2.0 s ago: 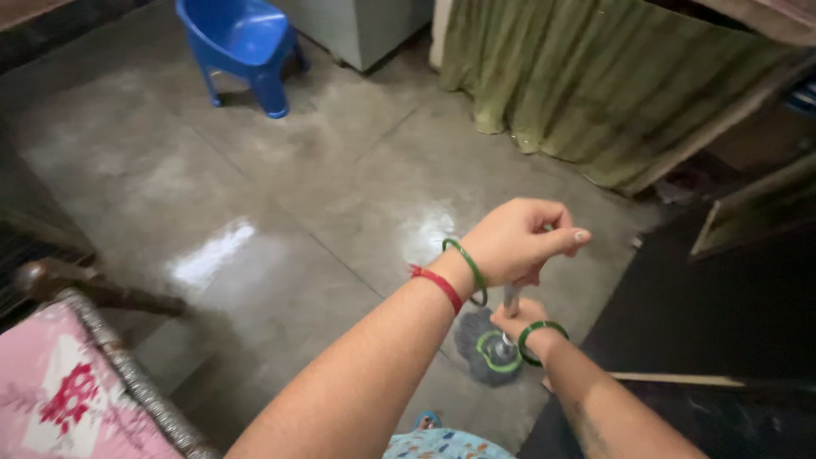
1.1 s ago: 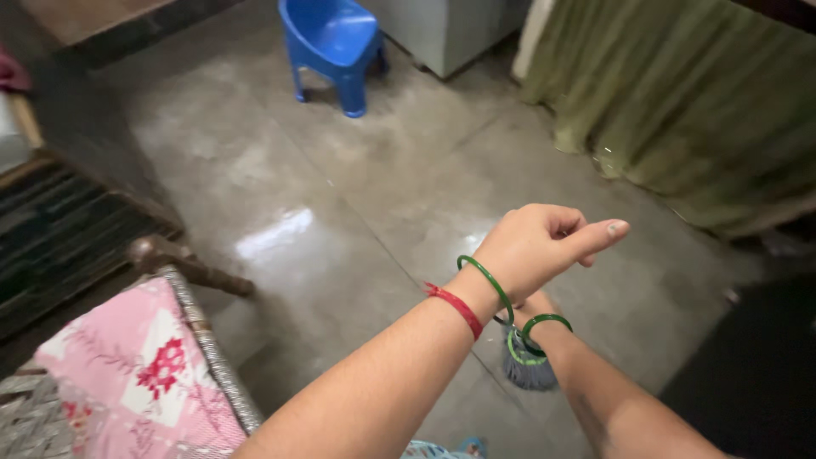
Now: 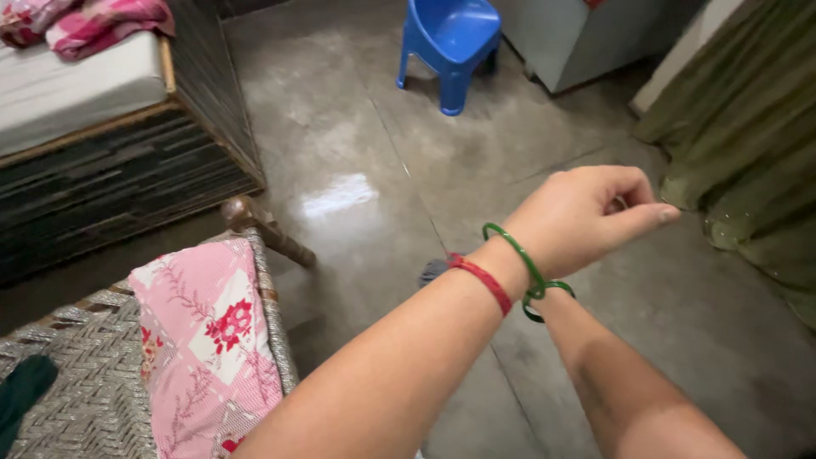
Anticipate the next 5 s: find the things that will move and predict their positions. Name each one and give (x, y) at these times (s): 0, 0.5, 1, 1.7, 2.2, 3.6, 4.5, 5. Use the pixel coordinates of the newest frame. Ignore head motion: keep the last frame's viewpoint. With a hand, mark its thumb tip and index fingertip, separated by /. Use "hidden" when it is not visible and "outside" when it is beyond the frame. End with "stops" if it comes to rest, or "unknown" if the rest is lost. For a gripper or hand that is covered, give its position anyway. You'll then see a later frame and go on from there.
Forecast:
grey string mop with green ring and metal handle: (436, 270) (651, 425) outside outside outside hidden outside (633, 434)
left hand: (675, 215)/(637, 229) outside outside outside outside outside outside outside
right hand: (491, 246)/(501, 222) (629, 364)/(646, 355) outside outside outside outside outside (630, 353)/(640, 339)

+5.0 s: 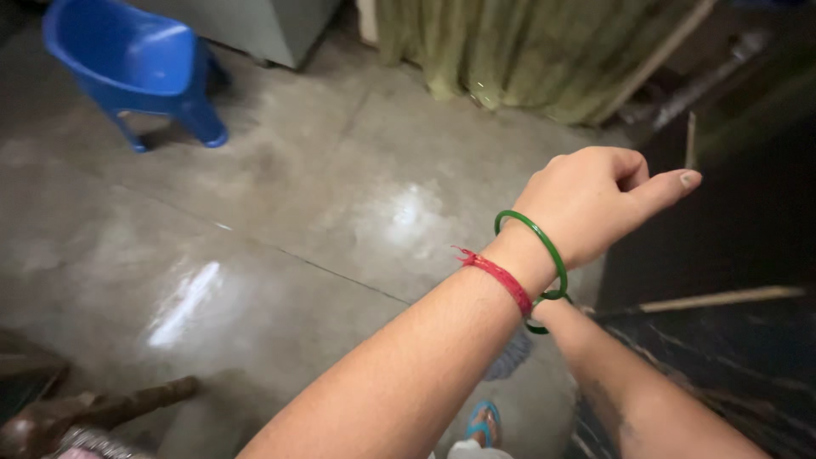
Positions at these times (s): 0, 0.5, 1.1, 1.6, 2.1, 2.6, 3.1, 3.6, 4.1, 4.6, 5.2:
grey string mop with green ring and metal handle: (509, 356) (546, 376) (590, 400) (643, 411) (482, 382) (245, 347) (366, 363) (598, 380) (608, 401) (316, 343) outside
left hand: (694, 181)/(616, 219) (521, 225)/(484, 232) (746, 266)/(690, 280) (737, 262)/(726, 294) (552, 254)/(521, 306) (338, 284)/(336, 300) (368, 292)/(357, 323) (693, 283)/(657, 312) (696, 321)/(660, 335) (410, 270)/(403, 283) (194, 300)/(202, 325)
right hand: (479, 272)/(480, 251) (392, 256)/(381, 242) (551, 335)/(554, 324) (581, 335)/(590, 329) (440, 276)/(431, 263) (289, 317)/(291, 306) (346, 319)/(359, 305) (549, 320)/(560, 317) (625, 266)/(605, 278) (416, 224)/(400, 257) (189, 391)/(194, 372)

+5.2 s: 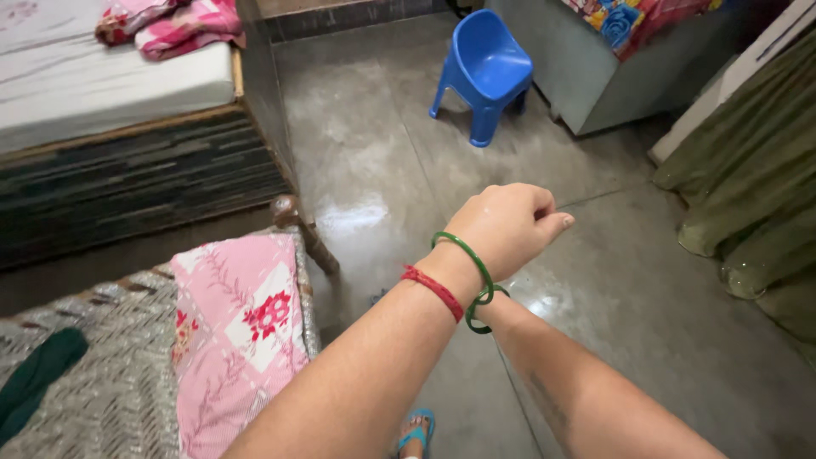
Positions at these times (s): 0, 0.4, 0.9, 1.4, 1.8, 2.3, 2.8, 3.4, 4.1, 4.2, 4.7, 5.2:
grey string mop with green ring and metal handle: (379, 298) (487, 398) outside outside (469, 405) (372, 279) (477, 441) outside outside outside outside outside
left hand: (563, 222)/(536, 237) (667, 308)/(638, 319) outside outside (637, 256)/(587, 279) (534, 178)/(516, 193) (587, 279)/(569, 307) outside outside outside outside unknown
right hand: (426, 262)/(425, 255) (487, 339)/(497, 328) outside outside/(586, 454) (454, 312)/(460, 302) (406, 278)/(407, 271) (455, 364)/(461, 357) outside/(533, 452) outside outside outside outside

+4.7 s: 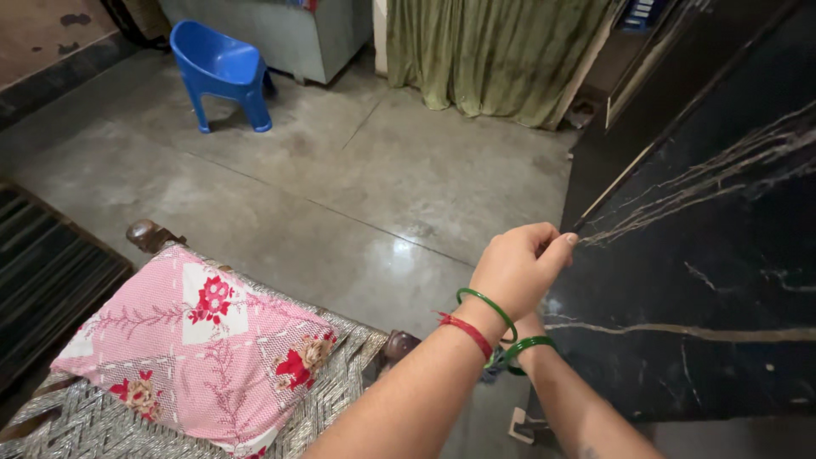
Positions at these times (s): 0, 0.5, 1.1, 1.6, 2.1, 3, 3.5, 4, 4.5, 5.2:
grey string mop with green ring and metal handle: (495, 366) (540, 402) (530, 443) outside outside outside outside hidden outside outside
left hand: (573, 238)/(561, 260) (674, 325)/(653, 335) (649, 378)/(628, 387) outside outside unknown
right hand: (473, 303)/(479, 285) (525, 330)/(529, 309) (530, 355)/(538, 330) (428, 457)/(430, 419) outside outside outside outside outside outside

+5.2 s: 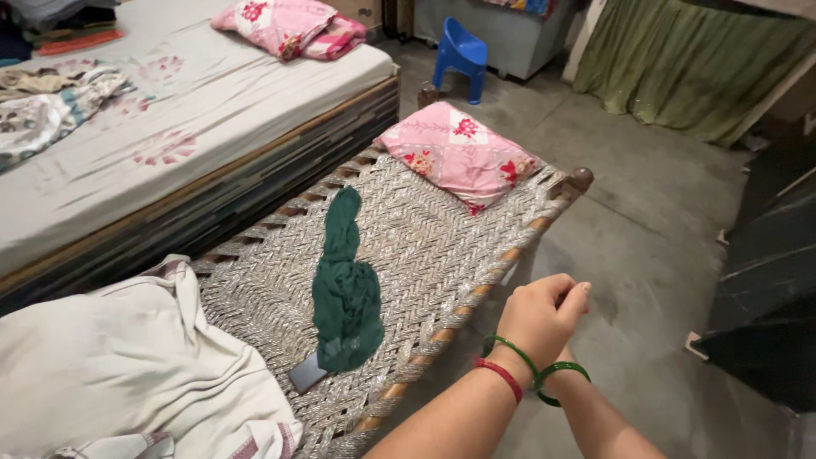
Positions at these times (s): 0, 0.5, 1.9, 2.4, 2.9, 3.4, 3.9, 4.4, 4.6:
grey string mop with green ring and metal handle: (490, 346) (476, 345) (589, 299) (634, 291) (659, 163) (701, 144) (781, 136) (810, 155) (795, 151)
left hand: (585, 288)/(580, 303) (588, 308)/(573, 324) (703, 207)/(682, 222) (787, 221)/(749, 240) (795, 145)/(766, 164) (812, 67)/(790, 88) outside outside outside
right hand: (525, 317)/(513, 309) (589, 319)/(573, 335) (602, 249)/(587, 248) (661, 254)/(649, 239) (733, 182)/(723, 175) (690, 134)/(689, 132) (750, 137)/(749, 131) (775, 173)/(777, 182) (747, 162)/(750, 173)

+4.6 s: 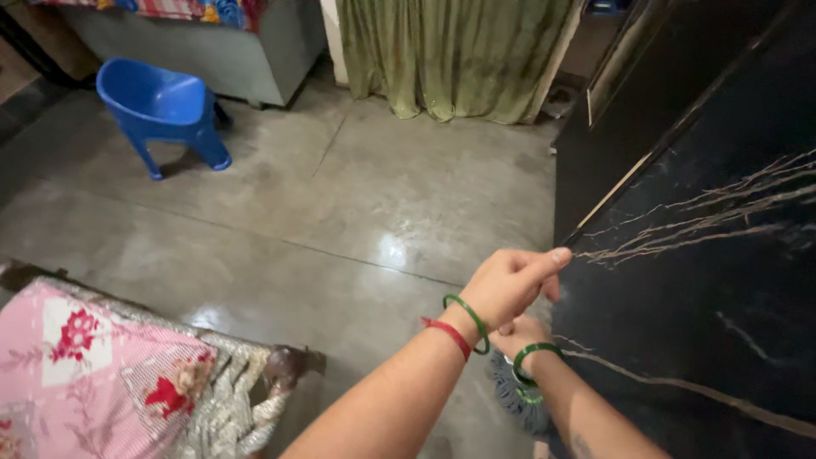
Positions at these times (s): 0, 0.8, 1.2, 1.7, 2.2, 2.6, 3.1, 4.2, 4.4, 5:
grey string mop with green ring and metal handle: (520, 386) (279, 311) (310, 330) (330, 357) (353, 386) (331, 394) hidden hidden (369, 362) (352, 273)
left hand: (559, 249)/(550, 296) (435, 269)/(424, 291) (489, 325)/(466, 348) (589, 416)/(552, 423) outside outside outside outside/(553, 458) (583, 451)/(545, 447) (499, 234)/(470, 267)
right hand: (486, 326)/(499, 328) (364, 309)/(372, 288) (398, 336)/(408, 309) (435, 377)/(440, 349) (449, 380)/(447, 354) (439, 395)/(438, 366) (362, 434)/(365, 403) (466, 358)/(475, 337) (498, 349)/(491, 328) (423, 247)/(413, 241)

